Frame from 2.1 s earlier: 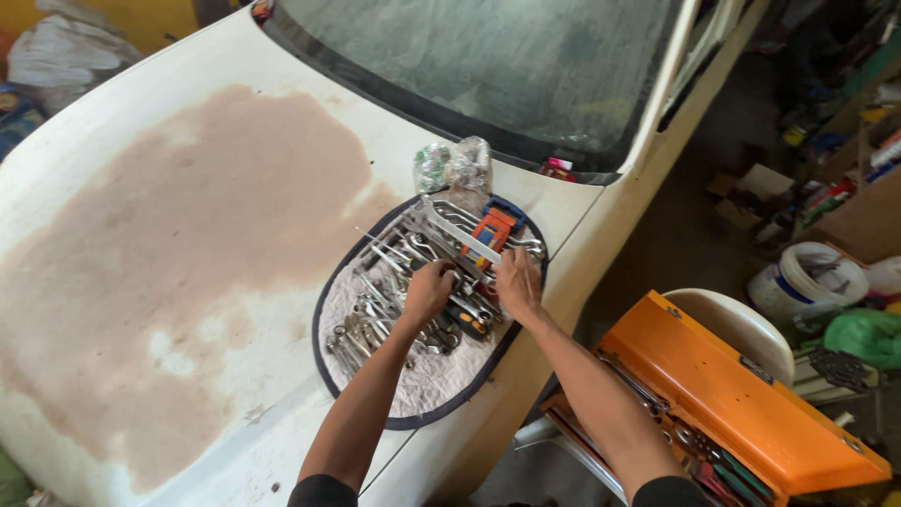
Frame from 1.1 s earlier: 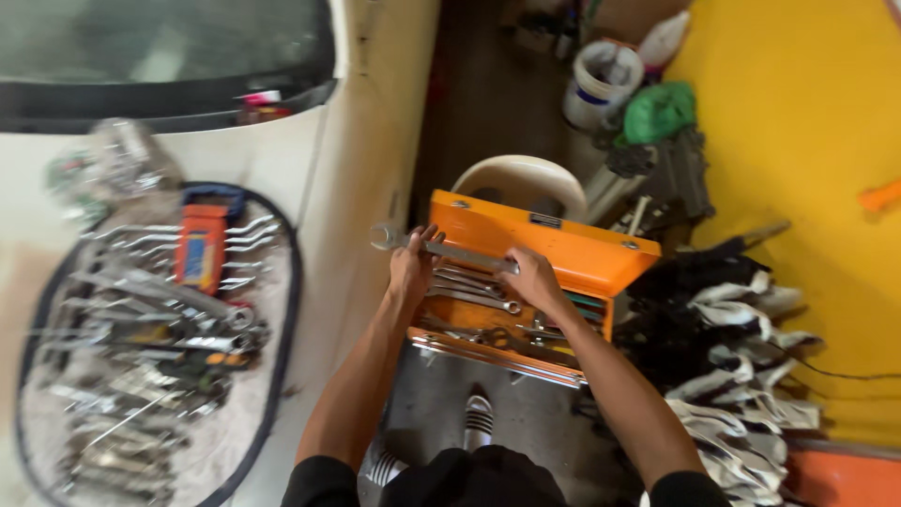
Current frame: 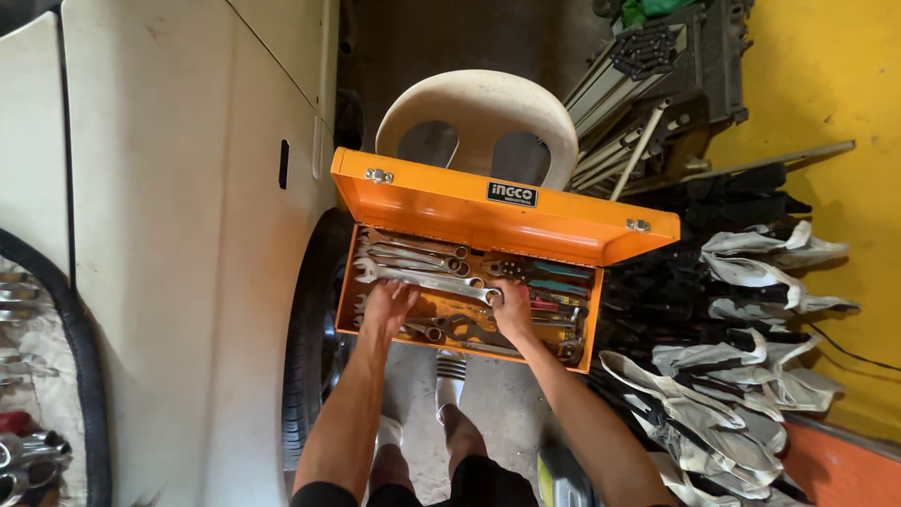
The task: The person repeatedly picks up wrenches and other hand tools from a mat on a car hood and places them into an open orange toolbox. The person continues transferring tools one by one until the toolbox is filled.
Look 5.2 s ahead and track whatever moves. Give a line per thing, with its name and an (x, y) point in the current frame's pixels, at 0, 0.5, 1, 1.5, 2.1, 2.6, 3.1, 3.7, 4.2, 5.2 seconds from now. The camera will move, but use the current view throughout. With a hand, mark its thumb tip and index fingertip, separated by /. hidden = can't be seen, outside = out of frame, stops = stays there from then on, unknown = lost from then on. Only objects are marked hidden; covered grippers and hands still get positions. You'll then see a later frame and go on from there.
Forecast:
shiny silver combination wrench: outside outside outside outside outside outside outside outside outside (436, 308)
left hand: (398, 282)/(395, 270) (401, 264)/(397, 254) (410, 273)/(405, 259) (409, 285)/(402, 268) (165, 350)/(169, 328) outside outside outside outside (382, 277)/(387, 266)
right hand: (493, 296)/(490, 283) (492, 288)/(501, 267) (499, 293)/(501, 272) (478, 288)/(478, 269) (219, 336)/(201, 306) outside (27, 375)/outside outside (25, 362)/(9, 337) (526, 319)/(515, 303)

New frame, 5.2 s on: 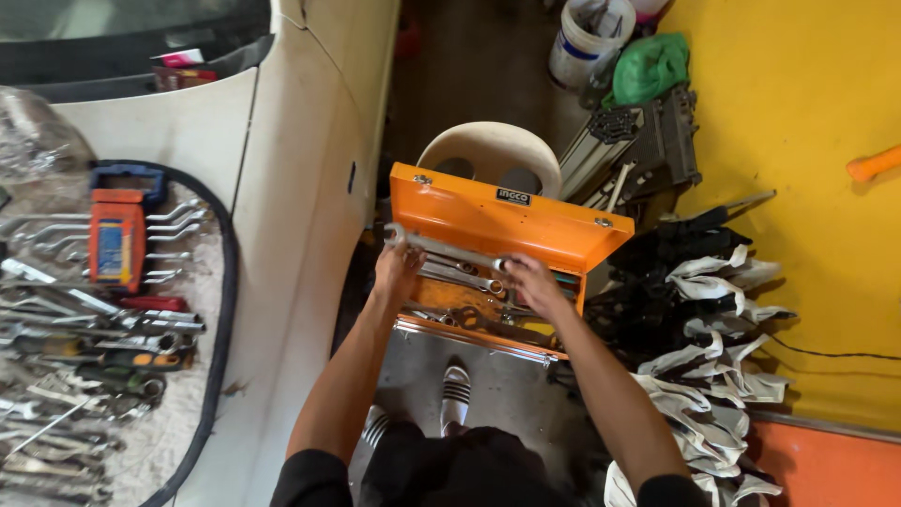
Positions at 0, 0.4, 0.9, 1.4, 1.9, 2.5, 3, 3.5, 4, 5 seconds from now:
shiny silver combination wrench: (445, 249) (450, 271) (446, 272) (436, 267) (433, 257) stops
metal socket wrench handle: hidden hidden hidden hidden hidden hidden hidden (142, 258) (153, 263) (497, 244)
left hand: (405, 240)/(408, 234) (415, 264)/(410, 252) (414, 262)/(408, 250) (404, 264)/(402, 254) (286, 261)/(288, 254) (116, 342)/(117, 333) (93, 351)/(100, 338) (91, 340)/(102, 327) (141, 274)/(175, 267) (497, 261)/(496, 266)
right hand: (508, 263)/(501, 256) (500, 270)/(497, 267) (490, 267)/(487, 263) (483, 261)/(474, 247) (341, 228)/(331, 216) (178, 298)/(168, 283) (153, 290)/(142, 249) (163, 265)/(159, 248) (169, 270)/(155, 267) (509, 287)/(511, 264)

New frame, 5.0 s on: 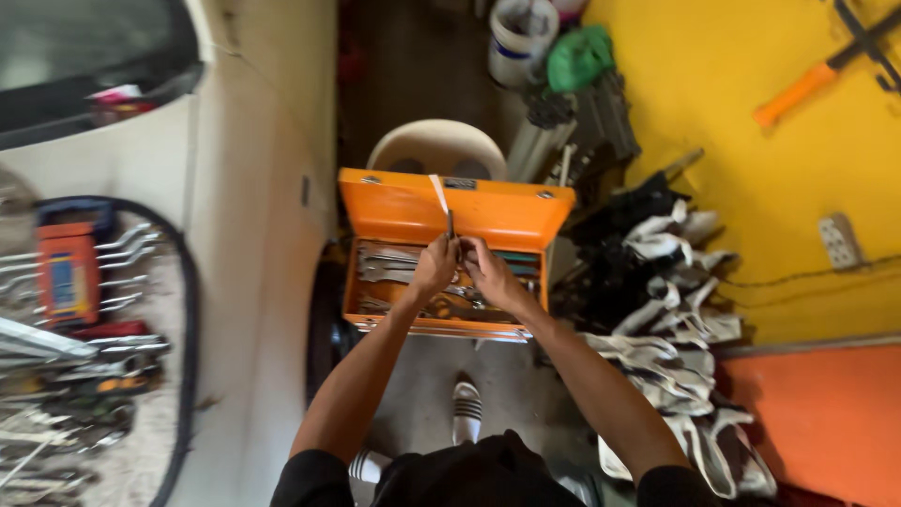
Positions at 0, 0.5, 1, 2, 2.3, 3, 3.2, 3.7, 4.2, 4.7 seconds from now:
metal socket wrench handle: (449, 223) (500, 253) (498, 282) (501, 285) (505, 274) hidden hidden hidden hidden hidden
pair of black and yellow screwdrivers: (89, 328) (89, 328) (89, 328) (89, 328) (89, 328) (89, 328) (89, 328) (89, 328) (89, 328) (110, 330)
left hand: (453, 241)/(454, 247) (513, 268)/(513, 273) (503, 281)/(514, 277) (481, 292)/(474, 290) (481, 279)/(480, 276) (331, 250)/(328, 241) (202, 299)/(201, 293) (39, 417)/(40, 405) (54, 401)/(56, 389) (80, 366)/(73, 356)
right hand: (464, 261)/(462, 238) (522, 288)/(526, 271) (517, 289)/(516, 282) (533, 289)/(531, 282) (531, 275)/(529, 266) (403, 207)/(397, 192) (283, 234)/(272, 218) (131, 329)/(118, 318) (131, 322)/(119, 315) (131, 334)/(117, 322)

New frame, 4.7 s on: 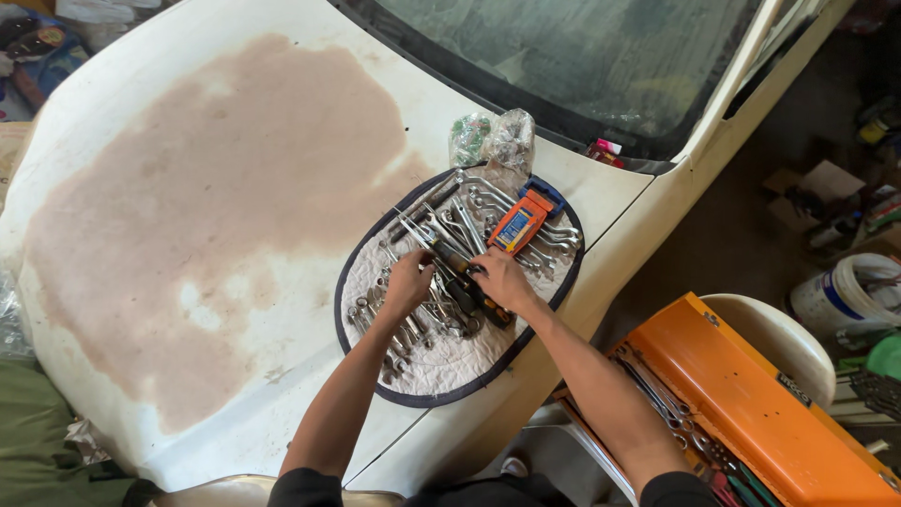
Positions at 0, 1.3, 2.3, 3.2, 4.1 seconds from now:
pair of black and yellow screwdrivers: (448, 255) (437, 254) (417, 260) (670, 345) (708, 485)
left hand: (432, 266)/(431, 256) (438, 275)/(434, 266) (423, 262)/(425, 261) (666, 363)/(665, 363) (676, 430)/(677, 434)
right hand: (475, 276)/(475, 261) (455, 263)/(466, 252) (449, 285)/(460, 270) (670, 404)/(696, 364) outside/(748, 494)

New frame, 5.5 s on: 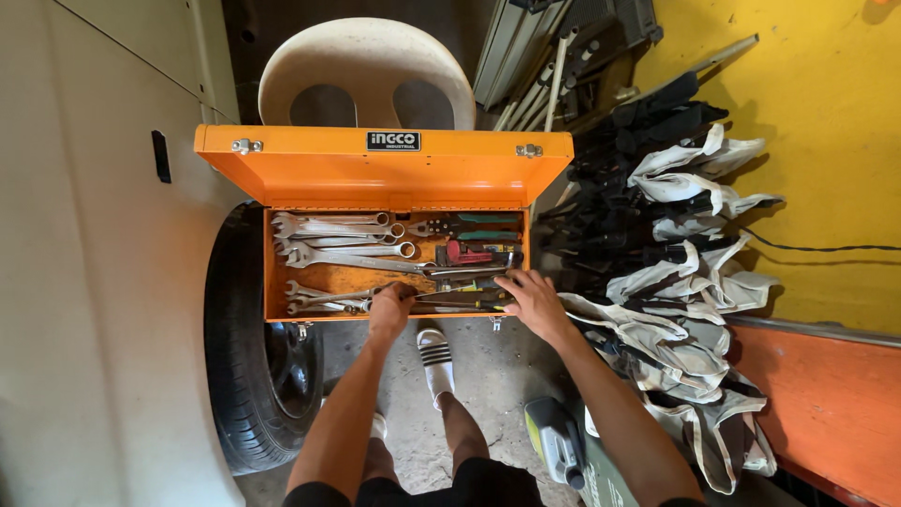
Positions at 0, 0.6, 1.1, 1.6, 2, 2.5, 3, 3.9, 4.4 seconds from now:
pair of black and yellow screwdrivers: (462, 296) (465, 297) (468, 295) (480, 287) (480, 287) (473, 287) (476, 288) (473, 291) (471, 294)
left hand: (413, 298)/(412, 291) (416, 300)/(415, 292) (418, 301)/(412, 289) (423, 255)/(419, 250) (423, 247)/(420, 242) (449, 297)/(447, 293) (445, 294)/(442, 291) (431, 300)/(428, 292) (434, 300)/(435, 296)
right hand: (506, 311)/(496, 278) (502, 308)/(510, 298) (520, 312)/(508, 304) (520, 258)/(510, 248) (514, 257)/(508, 243) (492, 291)/(494, 279) (508, 282)/(509, 282) (513, 306)/(499, 291) (510, 296)/(503, 281)

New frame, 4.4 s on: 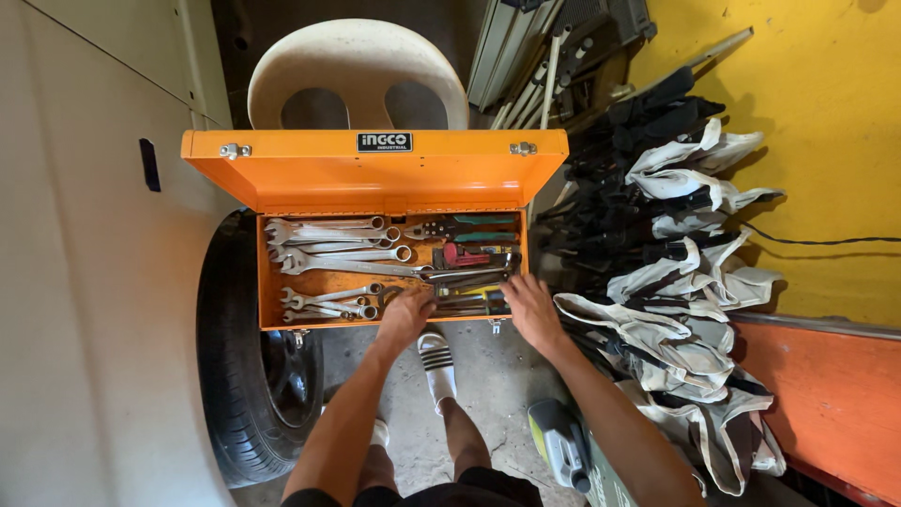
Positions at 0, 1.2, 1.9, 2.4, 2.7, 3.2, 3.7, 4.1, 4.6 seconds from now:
long black and orange screwdriver: hidden hidden outside outside outside outside outside (203, 294) (299, 317)
dull steel combination wrench: hidden hidden hidden outside outside outside outside (198, 338) (322, 296)
left hand: (432, 304)/(433, 299) (347, 280)/(341, 268) outside outside outside outside outside (128, 336)/(139, 315) (253, 319)/(268, 308)
right hand: (508, 298)/(501, 283) (421, 269)/(418, 238) outside outside outside outside outside (251, 360)/(256, 345) (377, 295)/(379, 277)

